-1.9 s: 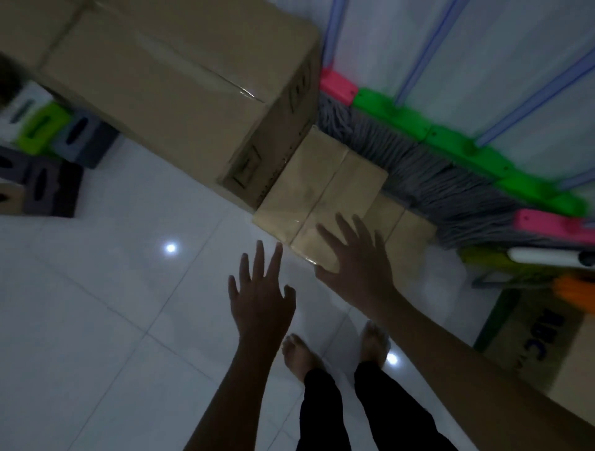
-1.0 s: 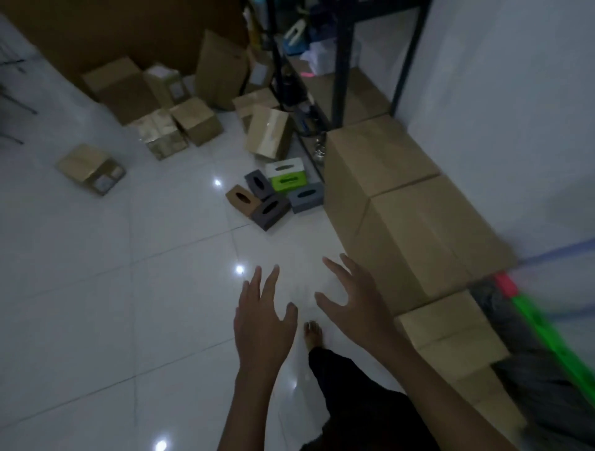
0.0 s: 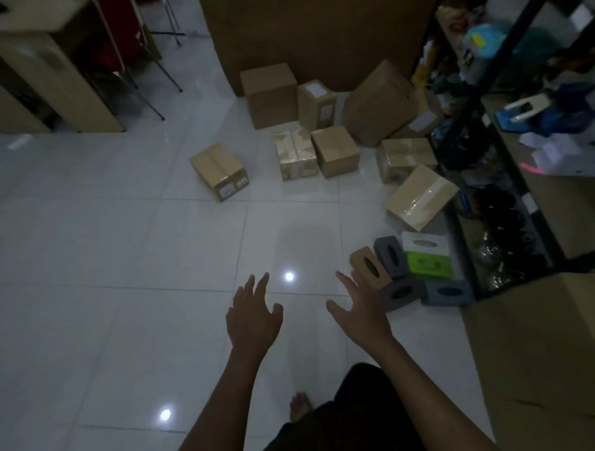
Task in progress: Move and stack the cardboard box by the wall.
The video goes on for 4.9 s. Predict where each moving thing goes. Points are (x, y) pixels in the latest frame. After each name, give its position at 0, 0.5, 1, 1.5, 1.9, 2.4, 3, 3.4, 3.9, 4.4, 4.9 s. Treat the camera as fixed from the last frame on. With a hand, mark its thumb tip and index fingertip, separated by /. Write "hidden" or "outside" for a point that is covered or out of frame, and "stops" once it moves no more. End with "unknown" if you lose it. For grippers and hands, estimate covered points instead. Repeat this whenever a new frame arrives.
small brown box with shipping labels: (219, 171) (219, 171) (219, 171) (219, 171) (219, 171) (217, 171) (222, 162) (220, 121) (221, 70) (255, 99) (248, 237)
left hand: (277, 305)/(264, 274) (210, 208)/(196, 186) (189, 146)/(180, 136) (190, 136)/(182, 131) (209, 164)/(198, 160) (214, 165)/(205, 172) (207, 152)/(201, 158) (189, 97)/(192, 102) (188, 26)/(191, 38) (241, 42)/(245, 48) (256, 171)/(269, 168)
right hand: (327, 300)/(338, 270) (246, 181)/(253, 166) (216, 124)/(221, 115) (208, 119)/(211, 114) (226, 152)/(226, 145) (225, 159)/(228, 153) (228, 144)/(232, 145) (223, 86)/(228, 92) (222, 18)/(238, 34) (264, 51)/(281, 68) (238, 228)/(255, 255)

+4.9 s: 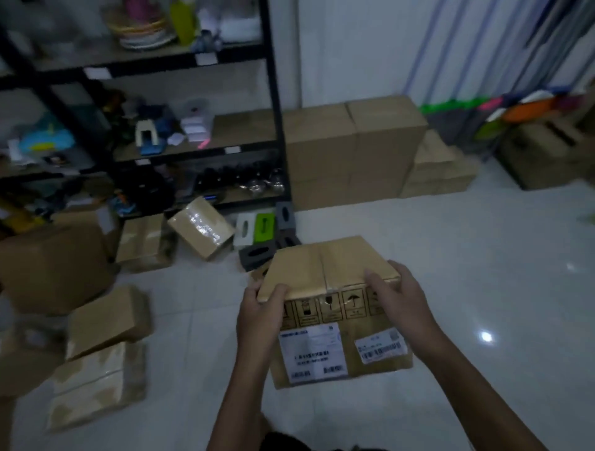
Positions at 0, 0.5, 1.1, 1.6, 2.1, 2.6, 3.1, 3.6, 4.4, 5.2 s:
small brown box with shipping labels: (335, 310) (484, 249) (567, 168) outside (568, 79) (548, 74) (519, 101) (482, 125) (465, 133) (501, 88)
left hand: (283, 283)/(268, 279) (446, 202)/(427, 208) (535, 136)/(523, 142) (571, 92)/(549, 104) (543, 59)/(525, 78) (525, 67)/(506, 79) (514, 110)/(503, 108) (475, 143)/(462, 137) (462, 158)/(460, 145) (512, 112)/(497, 102)
right hand: (368, 269)/(378, 259) (535, 218)/(544, 219) outside outside (589, 63)/(587, 71) (560, 64)/(556, 73) (533, 111)/(528, 110) (497, 138)/(497, 134) (483, 153)/(478, 144) (523, 100)/(512, 96)

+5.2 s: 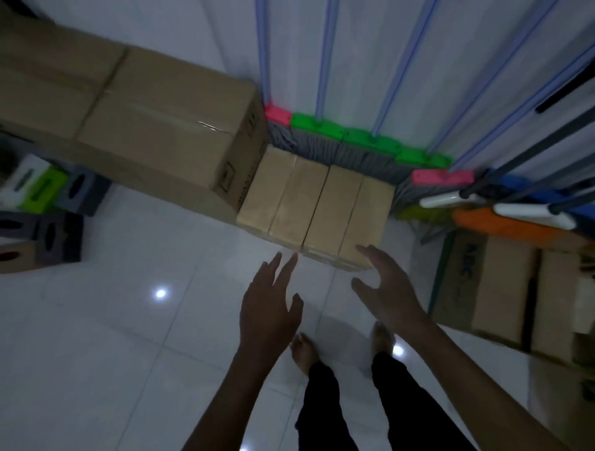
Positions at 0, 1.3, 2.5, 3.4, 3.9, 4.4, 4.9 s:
left hand: (299, 295)/(292, 252) outside outside outside outside outside outside
right hand: (352, 282)/(357, 248) outside outside outside outside outside outside

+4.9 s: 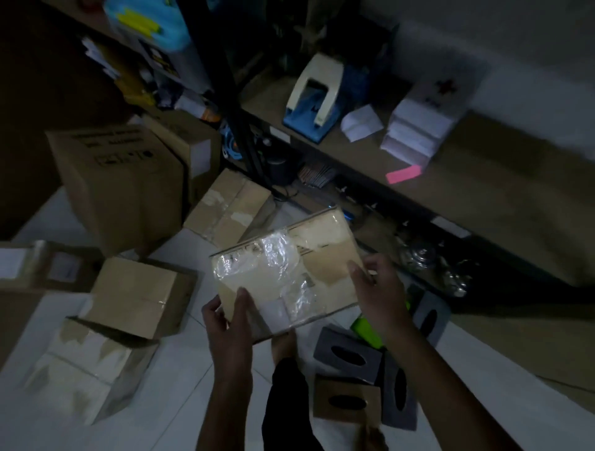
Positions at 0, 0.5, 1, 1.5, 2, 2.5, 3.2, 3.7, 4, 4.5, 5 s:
pale worn taped cardboard box: (288, 272) outside outside hidden hidden hidden outside outside outside outside outside
left hand: (241, 291)/(229, 292) outside unknown
right hand: (351, 263)/(360, 269) outside unknown

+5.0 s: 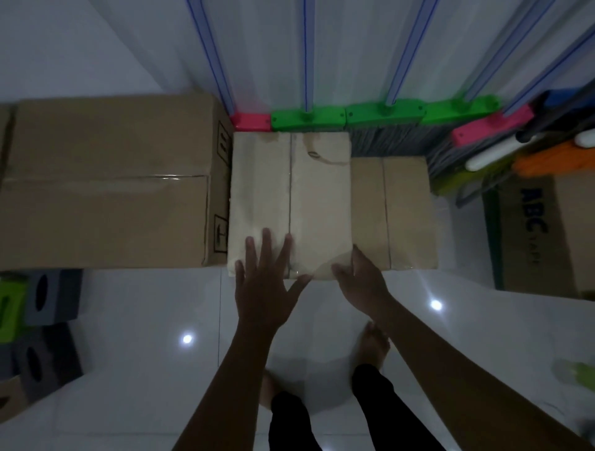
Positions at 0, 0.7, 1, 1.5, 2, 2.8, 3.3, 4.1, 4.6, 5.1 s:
pale worn taped cardboard box: (291, 205) (288, 217) stops
left hand: (309, 276)/(283, 235) outside outside outside outside outside outside outside unknown
right hand: (334, 265)/(344, 250) outside/(22, 395) outside outside outside outside outside outside unknown

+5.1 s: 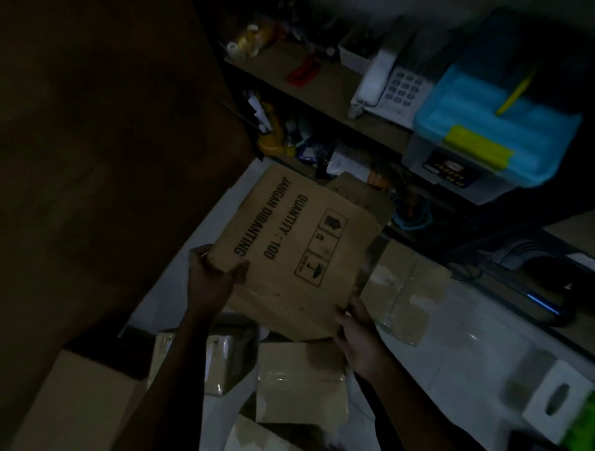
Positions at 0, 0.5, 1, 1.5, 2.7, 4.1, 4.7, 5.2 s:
large brown box printed QUANTITY: 100: (293, 251) (279, 289) outside outside hidden outside outside outside
left hand: (254, 265)/(216, 247) outside unknown
right hand: (330, 307)/(338, 288) outside/(455, 425) unknown

